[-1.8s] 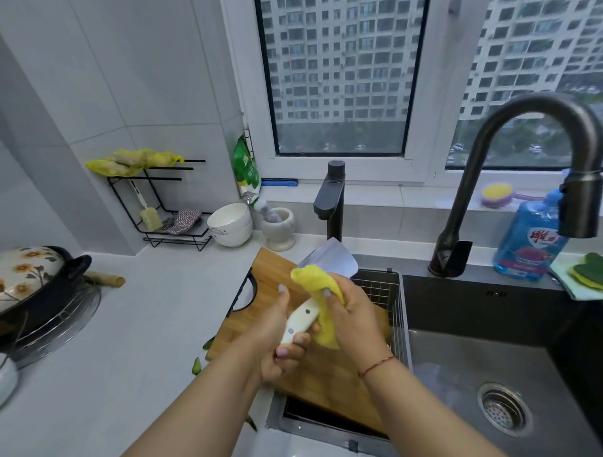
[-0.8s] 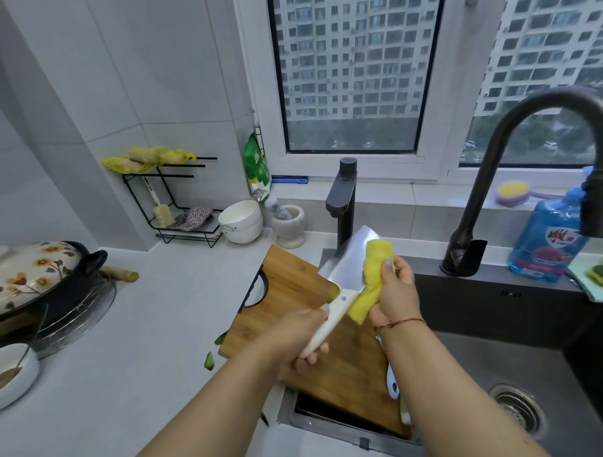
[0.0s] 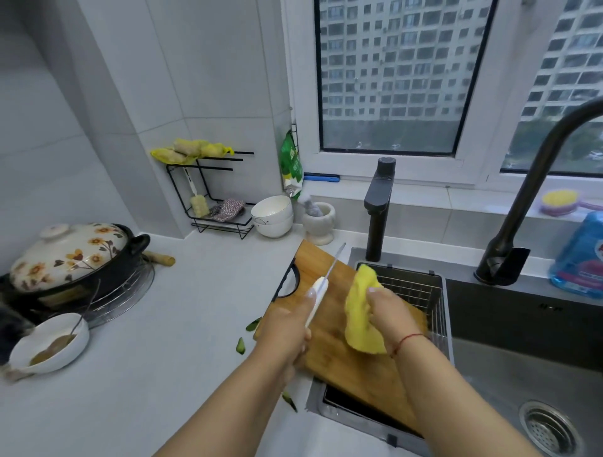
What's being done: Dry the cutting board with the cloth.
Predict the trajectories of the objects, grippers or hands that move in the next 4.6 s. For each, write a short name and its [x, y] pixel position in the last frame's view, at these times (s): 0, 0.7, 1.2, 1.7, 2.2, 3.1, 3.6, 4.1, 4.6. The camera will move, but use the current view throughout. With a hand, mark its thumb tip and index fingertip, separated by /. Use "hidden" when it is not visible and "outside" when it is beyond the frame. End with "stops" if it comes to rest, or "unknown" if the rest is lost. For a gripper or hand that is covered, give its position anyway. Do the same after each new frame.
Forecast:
white-handled cleaver: [324, 279] [215, 287] outside outside outside outside outside outside outside
yellow cloth: [362, 311] [344, 319] stops
left hand: [311, 287]/[313, 316] [201, 273]/[219, 311] outside outside outside outside outside outside outside
right hand: [373, 289]/[369, 291] [232, 282]/[222, 262] outside outside outside outside outside outside outside

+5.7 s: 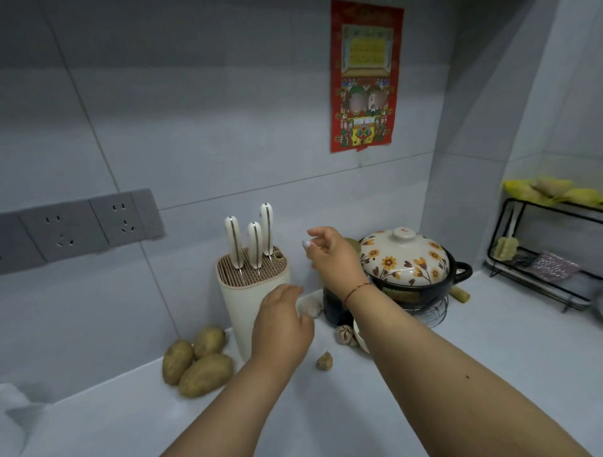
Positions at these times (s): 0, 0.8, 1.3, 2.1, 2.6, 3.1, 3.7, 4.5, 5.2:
left hand: [302, 308]/[300, 280] outside outside outside outside outside outside outside outside
right hand: [303, 239]/[307, 231] outside outside unknown

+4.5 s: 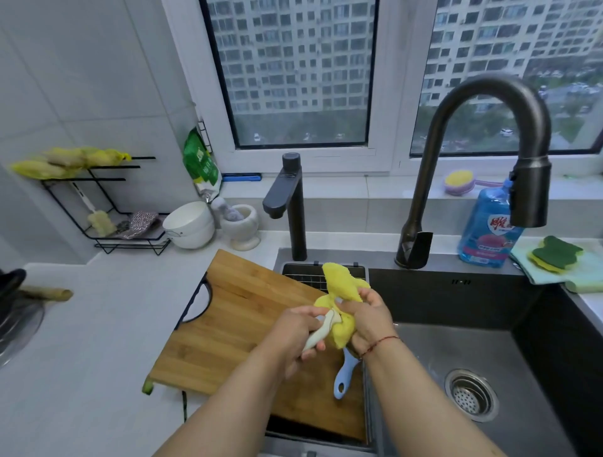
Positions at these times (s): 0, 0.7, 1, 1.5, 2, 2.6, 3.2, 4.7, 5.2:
yellow cloth: [342, 300] [301, 299] [324, 290] [310, 297] [314, 300] [315, 298] [294, 304] [290, 300] [135, 376]
small cream-handled paring knife: [333, 316] [293, 310] [272, 296] [298, 302] [299, 297] [299, 292] [282, 304] [252, 304] [13, 356]
left hand: [318, 324]/[332, 315] [287, 327]/[287, 314] [252, 310]/[256, 310] [290, 309]/[289, 317] [284, 297]/[283, 319] [279, 314]/[276, 315] [270, 306]/[274, 316] [200, 322]/[200, 320] outside
right hand: [332, 304]/[343, 291] [300, 298]/[309, 287] [334, 274]/[338, 267] [313, 279]/[320, 275] [319, 273]/[327, 275] [341, 264]/[332, 262] [282, 282]/[303, 274] [292, 270]/[312, 268] [169, 319]/[181, 324]

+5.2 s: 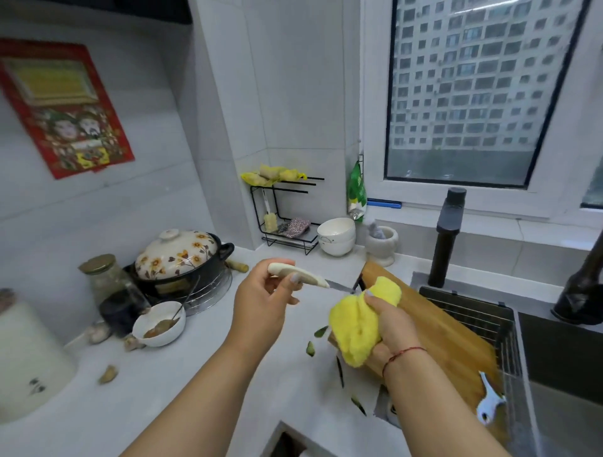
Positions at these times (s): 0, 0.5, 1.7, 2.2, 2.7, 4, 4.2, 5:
yellow cloth: [359, 322] [325, 284] hidden hidden hidden [464, 337] [523, 367] [569, 391]
small cream-handled paring knife: [320, 282] [143, 300] outside outside outside hidden hidden hidden
light blue peeler: [490, 400] [490, 400] [490, 400] [490, 400] [490, 400] [490, 400] [490, 400] [503, 393]
left hand: [294, 274]/[296, 264] [147, 296]/[147, 289] outside outside [38, 330]/[34, 308] [437, 306]/[443, 320] [470, 345]/[465, 358] [490, 395]/[473, 391]
right hand: [362, 295]/[362, 304] [329, 273]/[337, 282] outside outside [39, 280]/[45, 277] [510, 324]/[471, 320] [553, 345]/[535, 347] outside/[588, 373]

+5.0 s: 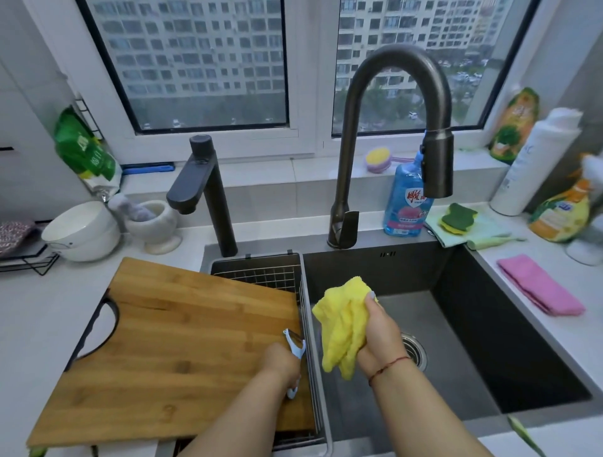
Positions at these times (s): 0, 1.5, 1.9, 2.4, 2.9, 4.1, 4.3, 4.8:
yellow cloth: [342, 322] [266, 302] [268, 276] [260, 285] [216, 306] [186, 173] [187, 190] [221, 187]
light blue peeler: [297, 353] [215, 328] [187, 305] [162, 300] [145, 314] [109, 273] [87, 278] [14, 296]
left hand: [289, 359]/[278, 359] [237, 325]/[227, 315] [182, 283]/[200, 310] [139, 269]/[184, 288] [130, 265]/[175, 293] [113, 299]/[116, 280] [88, 298]/[89, 286] [0, 283]/outside
right hand: [367, 294]/[353, 297] [250, 279]/[244, 292] [265, 261]/[250, 252] [263, 256]/[258, 248] [184, 282]/[179, 305] [174, 153]/[177, 165] [182, 150]/[168, 148] [26, 309]/[13, 275]

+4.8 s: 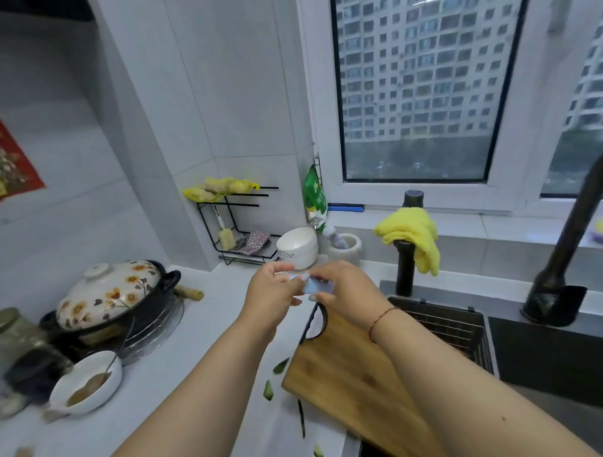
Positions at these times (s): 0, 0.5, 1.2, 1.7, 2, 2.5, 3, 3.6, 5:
yellow cloth: [412, 234] [412, 234] [412, 234] [412, 234] [412, 234] [412, 234] [412, 234] [412, 234] [357, 313]
light blue peeler: [317, 285] [261, 244] [263, 219] [233, 219] stops
wooden cutting board: [377, 377] [377, 377] [377, 377] [377, 377] [377, 377] [377, 377] [382, 374] [374, 362] [408, 397]
left hand: [305, 275]/[294, 266] [255, 239]/[259, 238] [232, 205]/[254, 211] [211, 209]/[234, 212] [215, 217]/[225, 217] [304, 286]/[308, 296] [323, 298]/[325, 326] [303, 300]/[311, 322] [316, 315]/[325, 338]
right hand: [308, 295]/[302, 271] [256, 242]/[258, 235] [255, 217]/[263, 212] [225, 220]/[231, 216] [237, 231]/[240, 225] [325, 263]/[322, 266] [399, 353]/[392, 358] [427, 304]/[434, 292] [343, 309]/[346, 290]

